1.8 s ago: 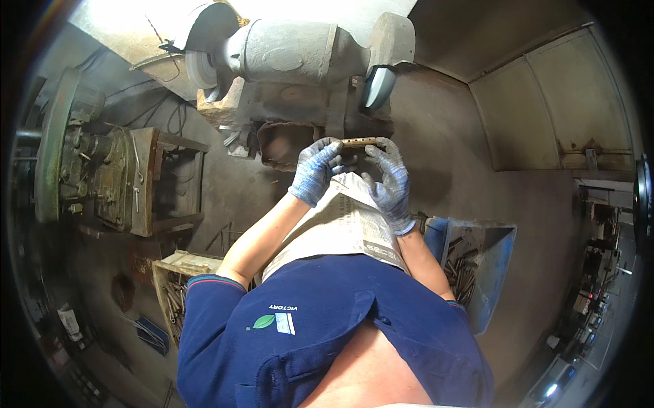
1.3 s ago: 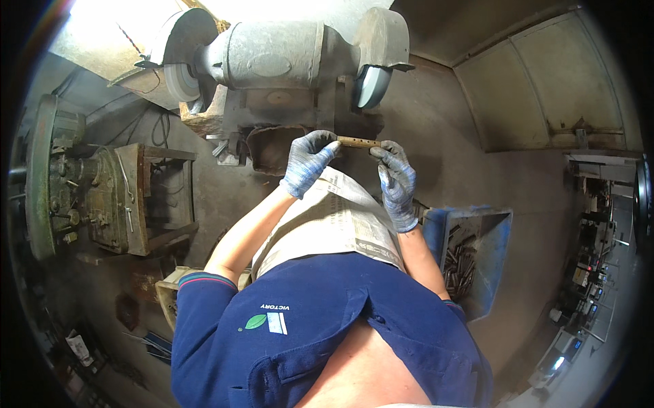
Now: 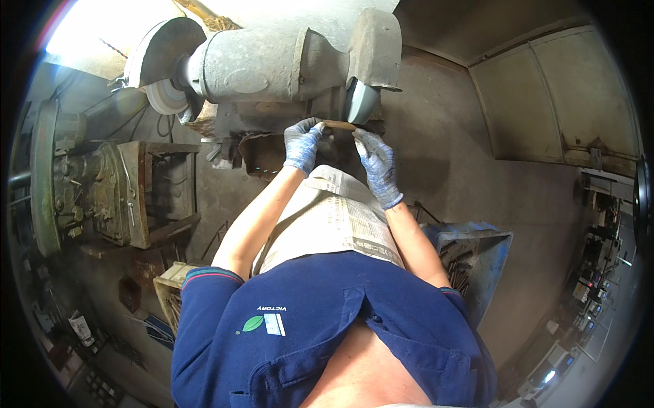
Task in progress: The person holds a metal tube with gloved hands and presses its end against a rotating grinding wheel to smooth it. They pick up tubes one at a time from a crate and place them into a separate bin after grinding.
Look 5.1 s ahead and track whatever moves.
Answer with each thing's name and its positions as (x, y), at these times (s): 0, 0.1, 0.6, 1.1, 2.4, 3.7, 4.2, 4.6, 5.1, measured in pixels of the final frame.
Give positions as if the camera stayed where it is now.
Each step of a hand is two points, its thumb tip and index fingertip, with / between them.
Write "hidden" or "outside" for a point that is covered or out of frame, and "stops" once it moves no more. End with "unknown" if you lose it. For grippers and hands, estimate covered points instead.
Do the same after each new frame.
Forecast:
metal tube with drilled holes: (339, 125) (341, 126) (345, 125) (340, 144) (363, 129) (339, 123) (343, 148) (346, 167) (398, 215)
left hand: (325, 124)/(328, 124) (327, 123)/(331, 124) (330, 121)/(332, 122) (317, 143)/(320, 141) (346, 126)/(348, 124) (322, 120)/(325, 120) (318, 152)/(320, 145) (319, 171)/(321, 161) (369, 206)/(373, 197)
right hand: (356, 145)/(358, 133) (359, 145)/(360, 134) (361, 141)/(359, 134) (356, 177)/(359, 152) (386, 148)/(380, 137) (360, 139)/(353, 133) (357, 186)/(362, 158) (356, 217)/(368, 180) (390, 264)/(411, 233)

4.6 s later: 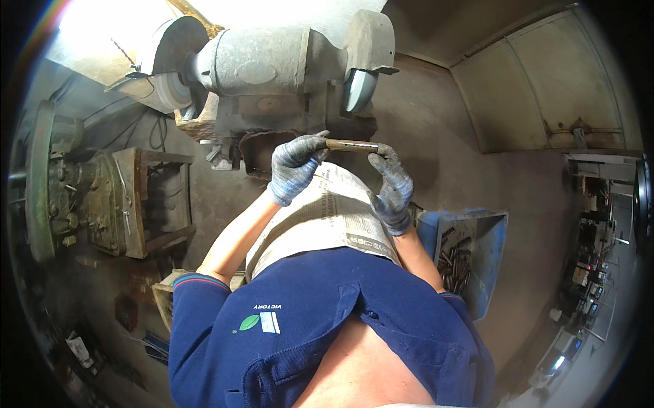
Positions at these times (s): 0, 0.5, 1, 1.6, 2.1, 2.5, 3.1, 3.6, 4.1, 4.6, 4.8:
metal tube with drilled holes: (352, 146) (403, 188) hidden hidden hidden hidden hidden hidden hidden hidden hidden
metal tube with drilled holes: hidden hidden hidden hidden hidden hidden (172, 266) (300, 194) (346, 165) (350, 151) (355, 142)
left hand: (325, 154)/(327, 143) (374, 183)/(378, 174) (329, 184)/(328, 179) (190, 270)/(189, 267) (185, 295)/(183, 291) (185, 293)/(185, 292) (171, 274)/(175, 259) (296, 201)/(302, 192) (317, 158)/(322, 157) (328, 148)/(332, 144) (332, 140)/(334, 136)
right hand: (365, 190)/(372, 157) (401, 234)/(417, 204) (461, 270)/(467, 267) (423, 176)/(421, 171) (410, 155)/(410, 151) (416, 175)/(415, 171) (386, 186)/(383, 179) (327, 223)/(321, 197) (361, 194)/(362, 174) (354, 187)/(362, 164) (360, 170)/(366, 152)

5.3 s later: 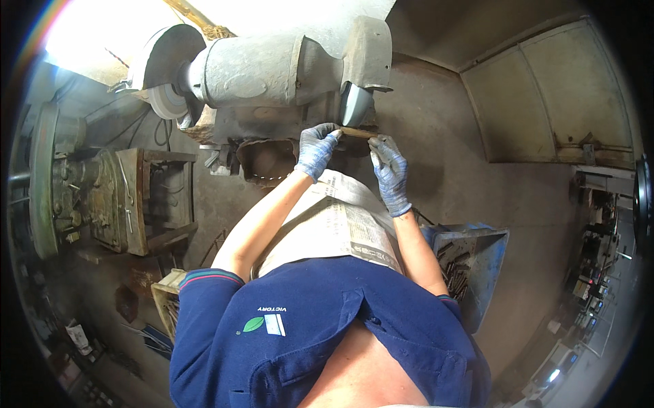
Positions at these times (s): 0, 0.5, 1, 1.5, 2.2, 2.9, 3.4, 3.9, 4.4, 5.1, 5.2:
metal tube with drilled holes: (358, 133) (336, 129) (352, 132) (331, 130) (345, 147) (352, 136) (352, 131) (343, 130) (342, 128) (347, 160) (350, 166)
left hand: (340, 131)/(343, 130) (319, 127)/(321, 129) (338, 127)/(340, 128) (312, 130)/(316, 130) (323, 147)/(325, 142) (334, 136)/(336, 134) (335, 129)/(339, 129) (328, 127)/(331, 128) (326, 125)/(328, 128) (321, 161)/(324, 149) (324, 165)/(328, 153)
right hand: (371, 153)/(370, 142) (347, 148)/(350, 139) (364, 147)/(366, 139) (343, 152)/(346, 138) (360, 177)/(361, 158) (370, 160)/(367, 145) (370, 148)/(367, 139) (360, 146)/(358, 138) (359, 143)/(355, 136) (351, 205)/(365, 172) (351, 216)/(368, 181)

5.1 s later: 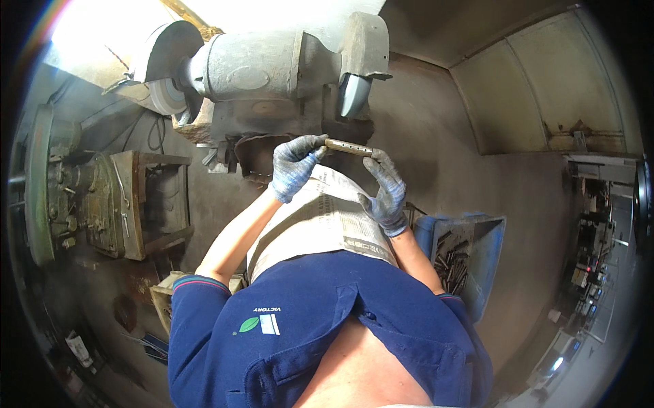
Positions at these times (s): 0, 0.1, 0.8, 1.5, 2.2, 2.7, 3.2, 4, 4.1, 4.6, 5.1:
metal tube with drilled holes: (348, 148) (352, 154) (457, 254) hidden hidden hidden hidden hidden hidden hidden hidden
metal tube with drilled holes: hidden hidden hidden hidden hidden hidden (182, 271) (333, 161) (347, 158) (350, 145) (353, 126)
left hand: (323, 150)/(326, 139) (326, 154)/(329, 142) (271, 165)/(272, 161) (187, 283)/(187, 279) (193, 314)/(190, 312) (201, 313)/(199, 311) (178, 281)/(178, 275) (304, 152)/(314, 159) (298, 151)/(304, 151) (327, 146)/(331, 140) (335, 126)/(338, 124)
right hand: (355, 191)/(367, 159) (356, 202)/(370, 167) (444, 263)/(455, 259) (371, 192)/(366, 184) (357, 185)/(354, 178) (365, 192)/(362, 184) (348, 198)/(341, 187) (348, 184)/(348, 169) (359, 185)/(361, 170) (361, 170)/(365, 155) (368, 147)/(366, 135)

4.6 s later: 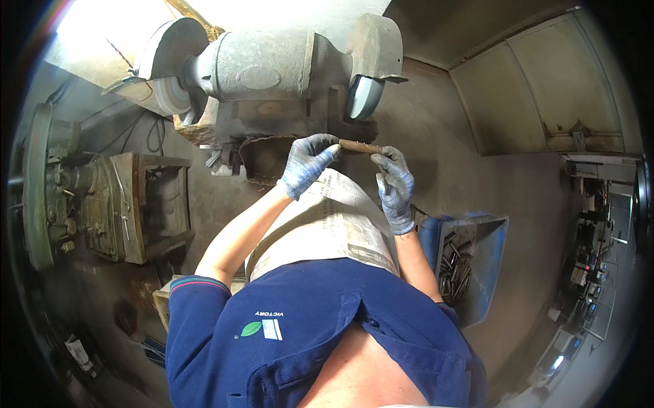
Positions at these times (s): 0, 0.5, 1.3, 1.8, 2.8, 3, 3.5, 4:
metal tube with drilled holes: (360, 147) (361, 128) (338, 124) (355, 126) (355, 150) (356, 154) (359, 145) (362, 137)
left hand: (337, 147)/(340, 142) (343, 128)/(345, 125) (322, 124)/(324, 123) (340, 124)/(341, 124) (327, 148)/(330, 147) (330, 143)/(333, 148) (334, 141)/(335, 145) (340, 133)/(342, 136)
right hand: (372, 172)/(375, 157) (376, 149)/(375, 137) (359, 138)/(355, 131) (373, 140)/(369, 136) (369, 195)/(377, 162) (369, 198)/(377, 165) (371, 188)/(378, 156) (379, 159)/(377, 145)

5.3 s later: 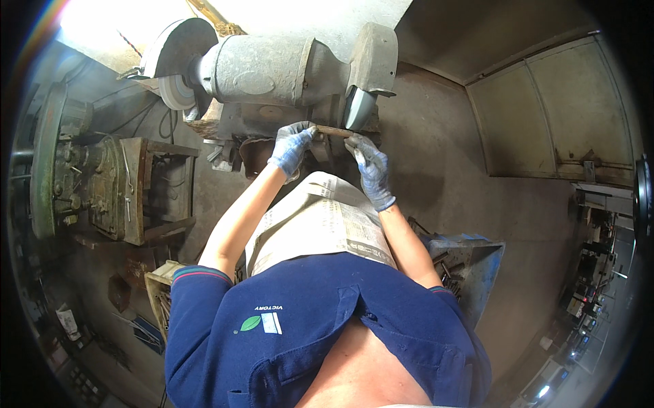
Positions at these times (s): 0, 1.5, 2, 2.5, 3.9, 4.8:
metal tube with drilled holes: (334, 132) (354, 136) (358, 136) (336, 130) hidden hidden
left hand: (315, 129)/(318, 129) (339, 129)/(341, 130) (340, 130)/(343, 132) (319, 129)/(322, 130) (292, 180)/(294, 177) (182, 311)/(183, 309)
right hand: (354, 151)/(351, 140) (372, 152)/(367, 146) (374, 151)/(369, 145) (355, 149)/(349, 142) (429, 270)/(439, 268) (338, 208)/(337, 206)

